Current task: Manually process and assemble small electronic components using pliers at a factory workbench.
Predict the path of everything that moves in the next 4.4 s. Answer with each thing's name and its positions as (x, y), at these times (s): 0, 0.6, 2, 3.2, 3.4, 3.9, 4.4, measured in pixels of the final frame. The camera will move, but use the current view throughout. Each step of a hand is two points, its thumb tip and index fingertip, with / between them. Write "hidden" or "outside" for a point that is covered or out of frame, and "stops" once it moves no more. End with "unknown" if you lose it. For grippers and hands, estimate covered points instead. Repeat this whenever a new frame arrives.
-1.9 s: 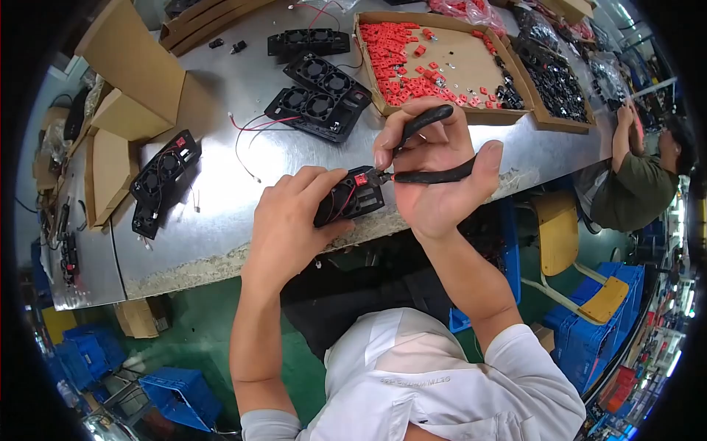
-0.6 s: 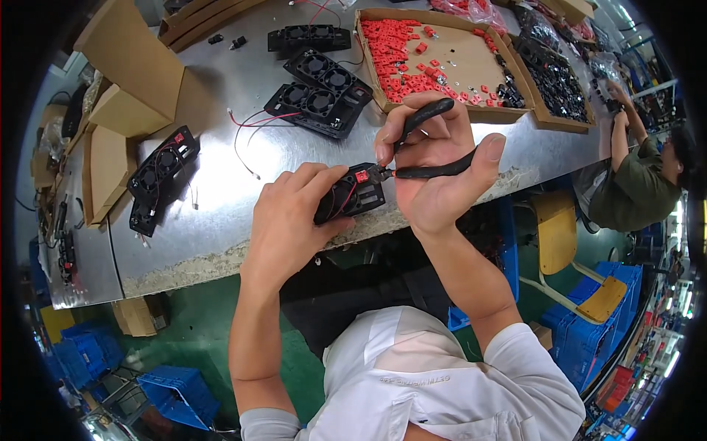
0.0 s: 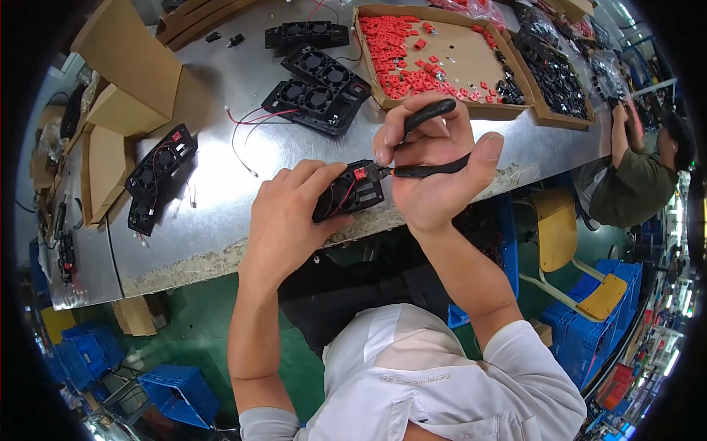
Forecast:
black-handled cutting pliers: (411, 158) (413, 169) (395, 250) (422, 153) (428, 158) (435, 166) (443, 165)
black dual-fan module with wires: (342, 193) (341, 195) (337, 190) (347, 199) (344, 198) (318, 191) (312, 194)
left hand: (338, 224)/(342, 170) (338, 222)/(336, 170) (340, 221)/(335, 170) (351, 224)/(348, 172) (345, 223)/(342, 169) (323, 224)/(318, 176) (316, 231)/(316, 179)
right hand: (516, 138)/(402, 100) (517, 163)/(396, 132) (457, 226)/(361, 210) (541, 118)/(423, 88) (542, 126)/(428, 96) (504, 151)/(413, 115) (500, 160)/(410, 116)

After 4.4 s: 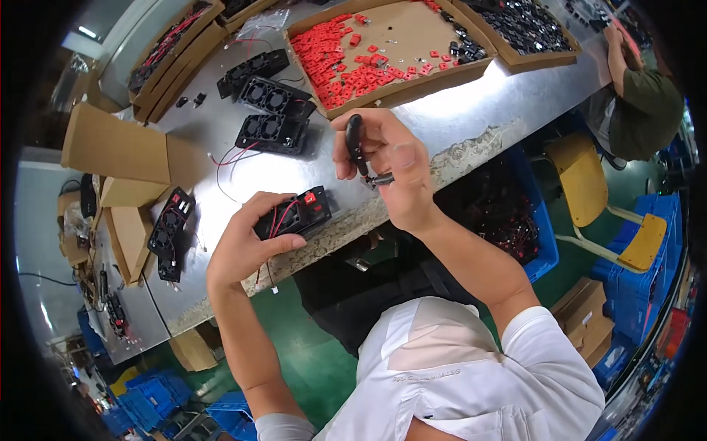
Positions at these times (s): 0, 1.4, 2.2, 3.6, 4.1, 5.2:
black-handled cutting pliers: (366, 165) (367, 153) (316, 159) (255, 186) (290, 144) (332, 153)
black dual-fan module with wires: (292, 217) (312, 212) (314, 213) (292, 210) (304, 203) (323, 208)
left hand: (303, 249)/(294, 202) (328, 238)/(313, 189) (334, 236)/(314, 187) (311, 232)/(315, 190) (317, 232)/(312, 182) (336, 229)/(313, 184)
right hand: (408, 144)/(333, 126) (440, 87)/(345, 102) (363, 77)/(286, 111) (266, 176)/(292, 222) (342, 61)/(269, 148) (396, 80)/(300, 114)

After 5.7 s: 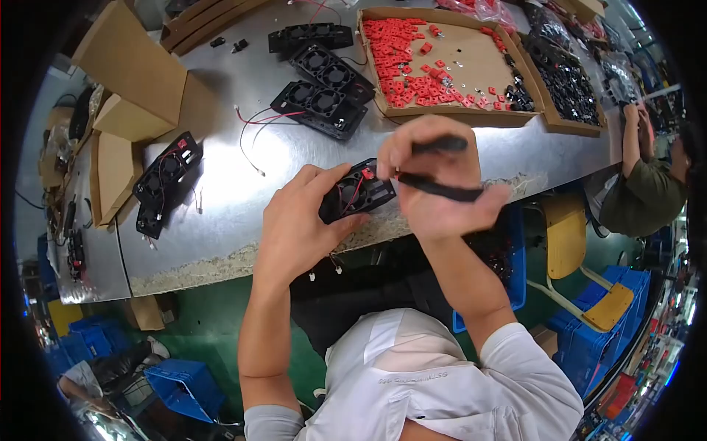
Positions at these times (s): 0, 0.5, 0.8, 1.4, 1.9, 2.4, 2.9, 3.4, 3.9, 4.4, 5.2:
black-handled cutting pliers: (422, 172) (427, 177) (426, 178) (392, 138) (438, 187) (508, 150) stops
black dual-fan module with wires: (353, 193) (353, 190) (354, 191) (356, 196) (327, 202) (192, 152) (191, 158) stops
black dual-fan module with wires: (316, 107) (316, 107) (316, 107) (316, 107) (316, 107) (316, 107) (327, 112) (318, 159) (338, 174) (282, 156) (358, 171)
small red terminal connector: hidden hidden hidden hidden hidden hidden hidden hidden (361, 133) (346, 175) (423, 176)
left hand: (360, 220)/(346, 171) (362, 217)/(346, 169) (363, 218)/(348, 170) (357, 218)/(353, 171) (337, 222)/(324, 172) (193, 176)/(182, 136) (299, 133)/(331, 89) (320, 189)/(316, 132) (342, 203)/(325, 143) (285, 122)/(278, 129) (361, 197)/(355, 158)
right hand: (534, 202)/(416, 130) (544, 203)/(436, 125) (541, 205)/(433, 126) (468, 75)/(373, 89) (426, 187)/(431, 131) (462, 192)/(445, 173) (471, 177)/(469, 168) (417, 53)/(419, 46) (366, 140)/(357, 111) (352, 186)/(341, 164) (412, 186)/(408, 158)

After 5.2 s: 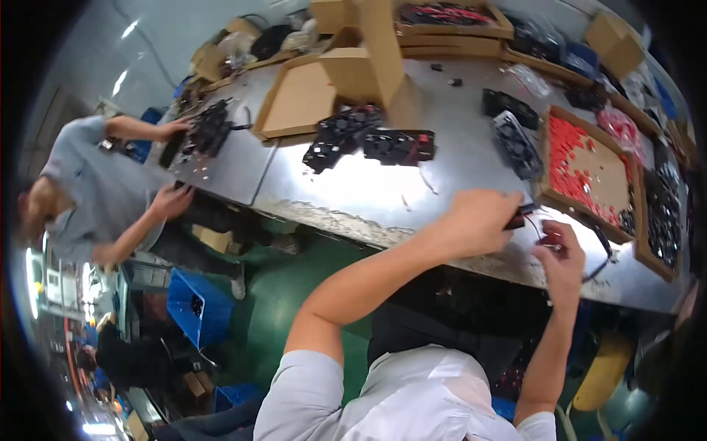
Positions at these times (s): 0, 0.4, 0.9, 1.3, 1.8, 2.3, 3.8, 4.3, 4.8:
black dual-fan module with wires: (511, 215) (499, 228) (489, 225) (499, 232) (498, 225) (497, 237) (493, 238) (499, 230) (499, 239)
small red terminal connector: (545, 241) (566, 235) (594, 224) (567, 230) (534, 235) (535, 245) (509, 221) hidden hidden
left hand: (502, 235)/(510, 207) (509, 238)/(511, 198) (488, 245)/(494, 203) (491, 250)/(505, 207) (508, 222)/(516, 188) (502, 213)/(513, 200) (492, 252)/(489, 198) (499, 250)/(514, 208) (496, 266)/(515, 230)
right hand: (534, 246)/(540, 224) (509, 237)/(515, 217) (577, 226)/(582, 204) (531, 232)/(520, 211) (522, 243)/(526, 222) (524, 249)/(526, 232) (507, 235)/(509, 214) (519, 242)/(531, 215) (506, 254)/(520, 218)

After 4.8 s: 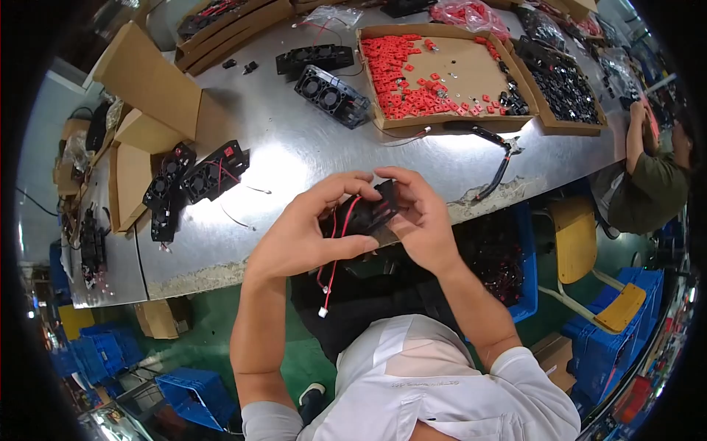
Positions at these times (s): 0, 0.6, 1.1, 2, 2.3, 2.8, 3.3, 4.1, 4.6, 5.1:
small red terminal connector: hidden hidden hidden (385, 200) hidden hidden hidden (370, 194) stops
left hand: (366, 248)/(369, 198) (373, 240)/(363, 188) (368, 243)/(360, 180) (367, 242)/(366, 190) (356, 227)/(354, 180) (365, 237)/(356, 182) (357, 231)/(354, 187) (352, 236)/(354, 183) stops
right hand: (382, 219)/(377, 175) (380, 208)/(378, 181) (381, 204)/(381, 176) (414, 209)/(404, 202) (392, 194)/(388, 165) (375, 201)/(368, 182) (382, 196)/(377, 179) (378, 200)/(374, 188) (378, 202)/(377, 186) (413, 123)/(411, 109)

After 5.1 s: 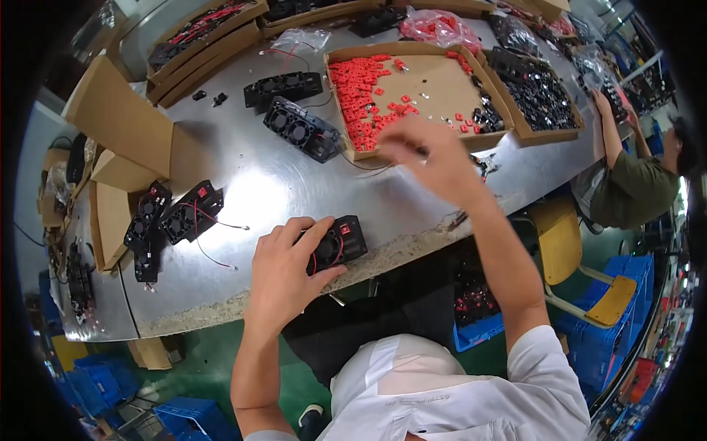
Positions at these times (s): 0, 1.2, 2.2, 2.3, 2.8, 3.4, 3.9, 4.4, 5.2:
right hand: (386, 152)/(384, 137) (391, 113)/(390, 101) (356, 228)/(352, 215) (355, 229)/(351, 217) (360, 233)/(350, 219) (363, 243)/(348, 222) (356, 233)/(349, 218) (361, 226)/(354, 210) (362, 240)/(358, 227)

